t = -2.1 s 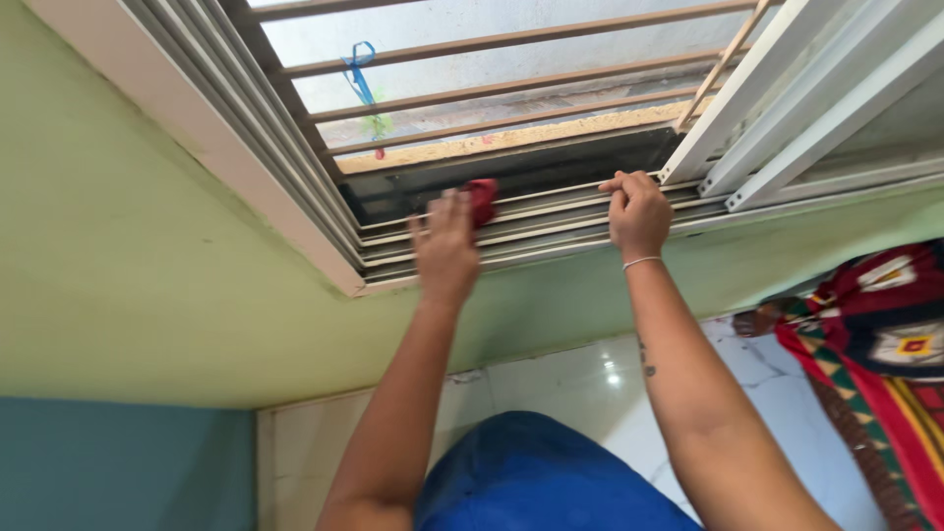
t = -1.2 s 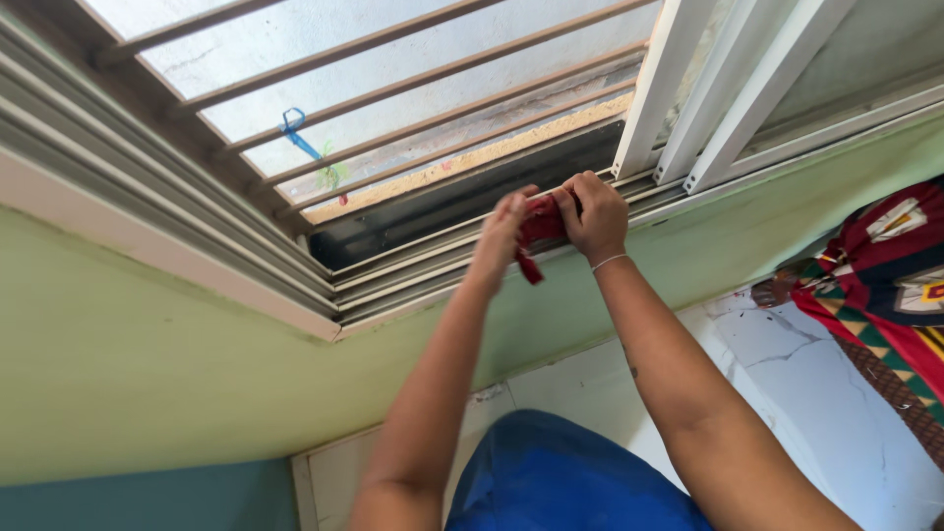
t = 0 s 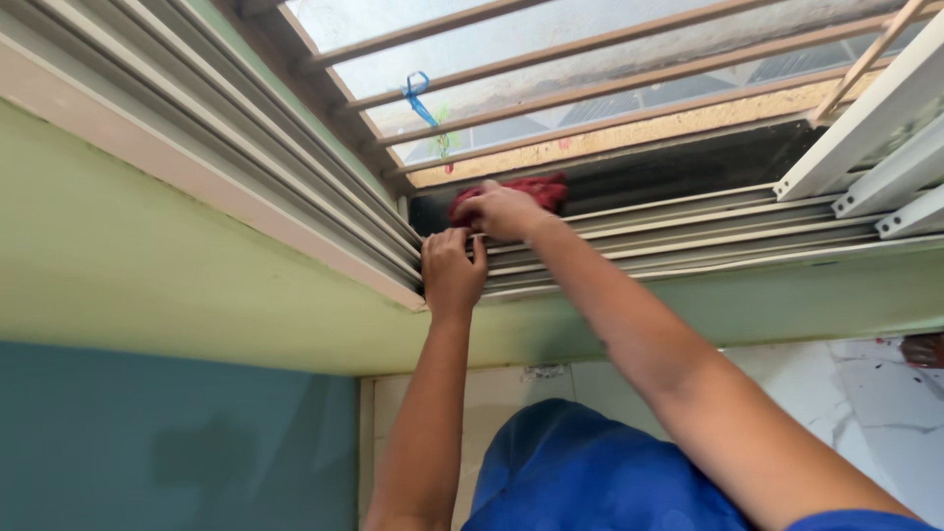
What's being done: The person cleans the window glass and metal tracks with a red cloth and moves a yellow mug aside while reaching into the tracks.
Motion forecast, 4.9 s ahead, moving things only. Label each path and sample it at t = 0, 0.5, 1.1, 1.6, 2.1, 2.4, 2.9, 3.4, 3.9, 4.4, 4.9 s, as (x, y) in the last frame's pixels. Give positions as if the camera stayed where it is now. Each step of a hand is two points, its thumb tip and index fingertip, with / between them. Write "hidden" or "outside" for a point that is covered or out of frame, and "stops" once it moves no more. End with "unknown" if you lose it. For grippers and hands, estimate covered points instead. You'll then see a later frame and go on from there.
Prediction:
red cloth: (516, 198) (624, 163) (671, 167) hidden outside (910, 162) outside outside outside outside outside
patterned glass sliding panel with latch: (870, 111) (870, 111) (870, 111) (870, 111) (870, 111) (870, 111) outside outside outside outside outside
left hand: (477, 236)/(471, 235) (439, 237)/(436, 236) (456, 233)/(450, 234) (690, 122)/(684, 80) outside outside outside outside (537, 17)/(540, 22) (505, 13)/(517, 24) (478, 35)/(481, 26)
right hand: (475, 231)/(460, 219) (578, 181)/(578, 157) (692, 147)/(701, 135) unknown

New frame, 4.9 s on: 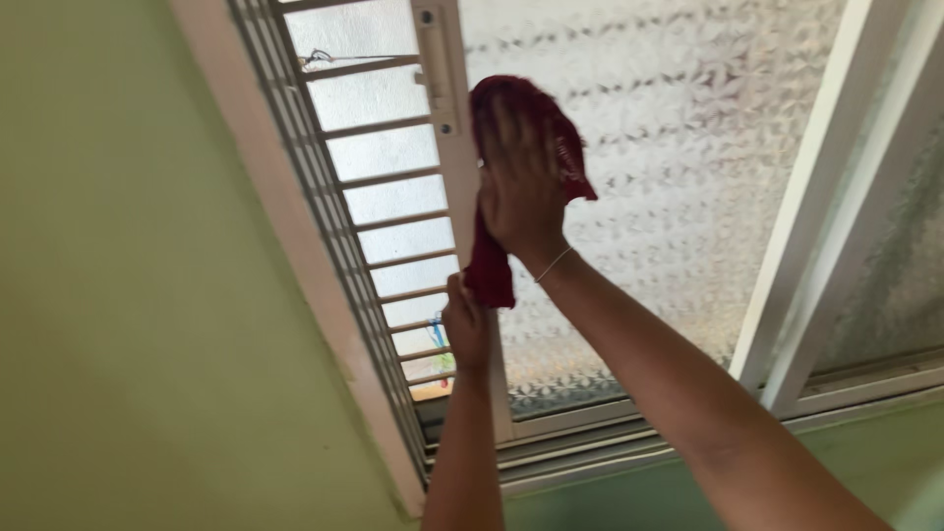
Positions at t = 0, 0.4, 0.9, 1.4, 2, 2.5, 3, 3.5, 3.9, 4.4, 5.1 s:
red cloth: (519, 162) (598, 155) (613, 51) (443, 161) (643, 97) (412, 172) (631, 206) (535, 209) (585, 274) (556, 343) (518, 411)
patterned glass sliding panel with latch: (627, 199) (626, 187) (573, 184) stops
left hand: (471, 285)/(472, 280) (427, 287)/(408, 277) (457, 272)/(389, 228) (464, 284)/(411, 239) (466, 284)/(413, 245) (460, 292)/(415, 252) (461, 288)/(412, 249) (457, 290)/(412, 254) (462, 283)/(413, 251) (450, 280)/(406, 252) (456, 284)/(402, 253)
right hand: (484, 170)/(483, 120) (570, 170)/(571, 118) (538, 31)/outside (405, 172)/(389, 120) (571, 65)/(648, 22) (362, 228)/(348, 165) (574, 204)/(614, 160) (467, 220)/(503, 182) (542, 283)/(559, 246) (498, 360)/(538, 319) (498, 469)/(485, 421)

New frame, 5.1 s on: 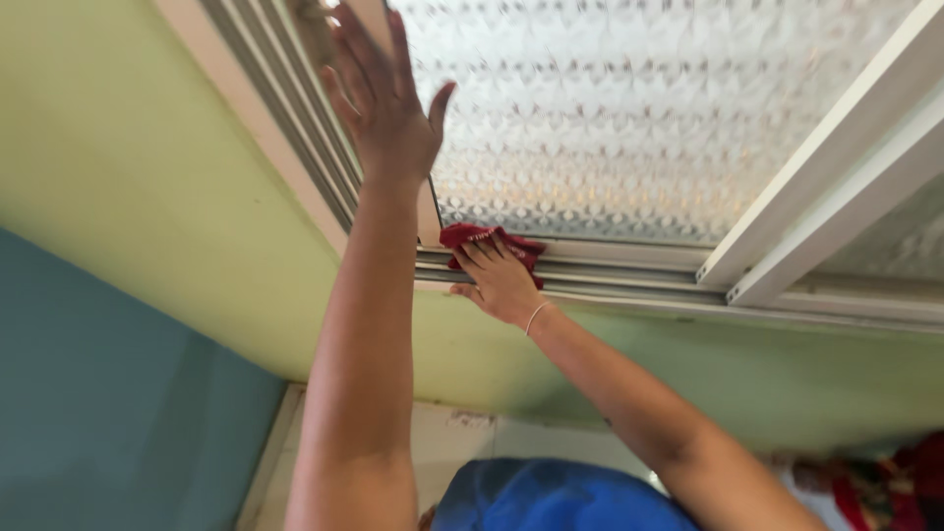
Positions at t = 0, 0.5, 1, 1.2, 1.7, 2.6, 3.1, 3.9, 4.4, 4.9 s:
red cloth: (491, 249) (411, 77) (435, 226) (479, 284) (595, 307) (563, 303) outside (769, 292) outside (706, 248)
patterned glass sliding panel: (826, 140) (826, 140) (826, 140) (826, 140) (826, 140) (826, 140) (826, 140) outside outside hidden
left hand: (451, 87)/(392, 22) (407, 264)/(399, 230) (405, 303)/(402, 272) (419, 304)/(421, 280) (424, 310)/(419, 293) (410, 279)/(409, 277) (771, 211)/(773, 144) (805, 196)/(762, 172) (706, 172)/(668, 157) (685, 163)/(645, 148)
right hand: (452, 291)/(457, 247) (398, 87)/(417, 28) (444, 249)/(437, 231) (495, 302)/(485, 298) (600, 320)/(604, 318) (596, 302)/(594, 284) outside (769, 299)/(805, 267) outside (664, 252)/(680, 221)

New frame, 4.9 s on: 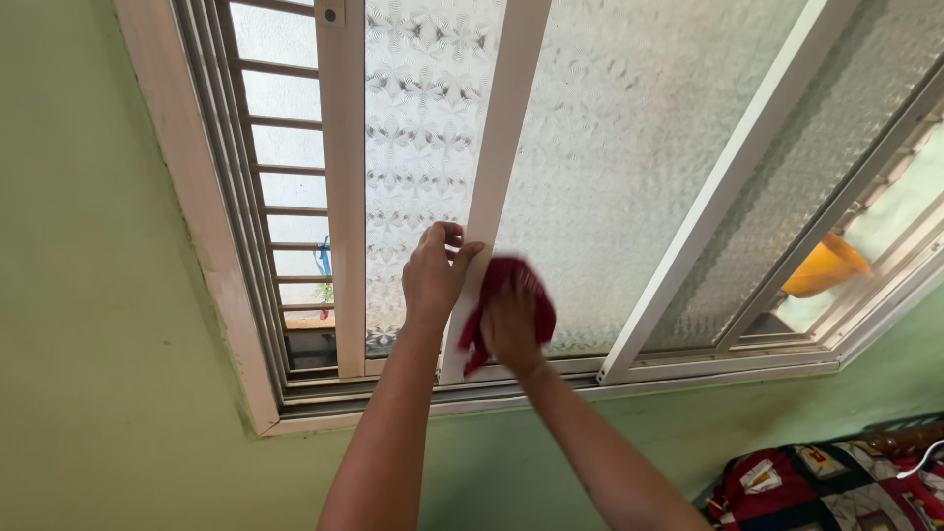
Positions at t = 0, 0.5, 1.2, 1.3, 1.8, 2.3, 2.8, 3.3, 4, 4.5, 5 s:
red cloth: (509, 307) (507, 193) (523, 80) (508, 66) outside (484, 35) (433, 270) (463, 373) (473, 393) (484, 408) (368, 419)
patterned glass sliding panel: (627, 170) (627, 170) (627, 170) (627, 170) (627, 170) (627, 170) (627, 170) (627, 170) (450, 288) (427, 292) (400, 288)
left hand: (481, 245)/(458, 241) (460, 216)/(444, 169) (441, 152)/(453, 76) (446, 155)/(447, 83) (451, 168)/(444, 47) (417, 124)/(406, 108) (395, 281)/(365, 234) (366, 355)/(312, 319) (363, 367)/(319, 332) (370, 417)/(369, 411) (329, 434)/(308, 390)
right hand: (485, 315)/(490, 293) (479, 206)/(486, 171) (486, 78)/(512, 39) (471, 64)/(488, 25) outside (447, 35)/outside (398, 287)/(405, 252) (449, 387)/(467, 353) (462, 396)/(476, 379) (462, 395)/(464, 383) (301, 441)/(297, 413)

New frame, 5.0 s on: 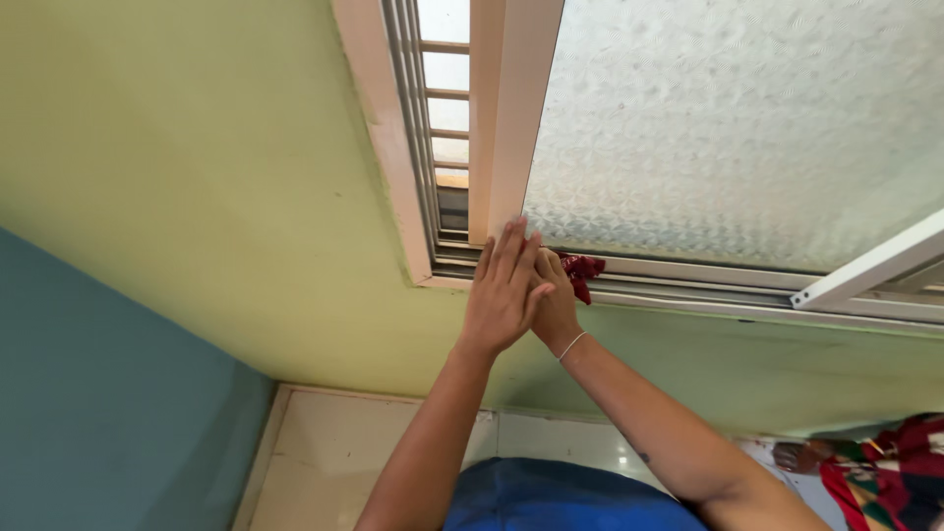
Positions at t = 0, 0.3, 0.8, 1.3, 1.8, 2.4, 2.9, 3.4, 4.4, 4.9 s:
red cloth: (578, 271) (550, 254) (566, 236) outside outside (781, 307) (690, 309) (651, 324) (693, 317) (643, 322)
patterned glass sliding panel: (708, 133) (697, 123) (694, 76) stops
left hand: (551, 281)/(533, 230) (525, 274)/(515, 231) (566, 248)/(566, 208) (892, 216)/(920, 171) (831, 264)/(855, 229) (695, 267)/(723, 247) (492, 279)/(502, 265) (459, 301)/(441, 269) (463, 313)/(450, 264) (433, 286)/(436, 289)
right hand: (508, 274)/(509, 247) (487, 266)/(486, 239) (550, 252)/(570, 218) outside (903, 216)/outside (751, 309)/(792, 294) (662, 321)/(677, 294) (625, 323)/(627, 305) (701, 312)/(704, 300) (648, 304)/(639, 292)

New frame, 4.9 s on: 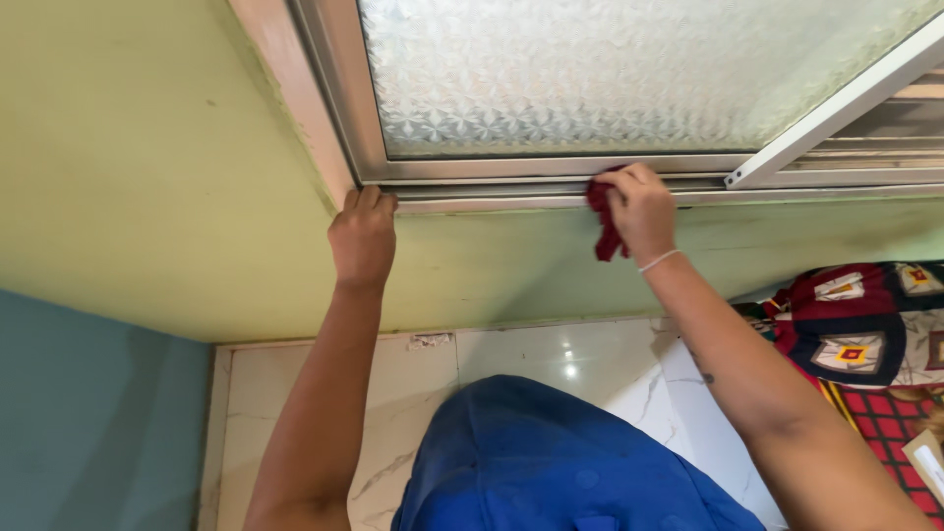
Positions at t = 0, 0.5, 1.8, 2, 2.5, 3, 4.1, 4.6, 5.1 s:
red cloth: (608, 209) (397, 231) (659, 155) (677, 174) (760, 263) (766, 259) (620, 219) (634, 225) (754, 247)
sliding mesh screen panel: (878, 125) (878, 125) (878, 125) (878, 125) (907, 96) outside (723, 75) (588, 66) (560, 60)
left hand: (386, 206)/(391, 208) (376, 206)/(376, 208) (397, 210)/(359, 173) (489, 190)/(480, 161) (739, 107)/(700, 57) (719, 121)/(685, 100) (463, 131)/(444, 159) (372, 151)/(370, 181) (668, 258)/(644, 270)
right hand: (611, 190)/(601, 179) (393, 192)/(383, 180) (656, 166)/(653, 146) (685, 181)/(683, 173) (790, 265)/(787, 242) (798, 259)/(796, 238) (647, 204)/(634, 190) (661, 210)/(651, 194) (793, 243)/(806, 218)

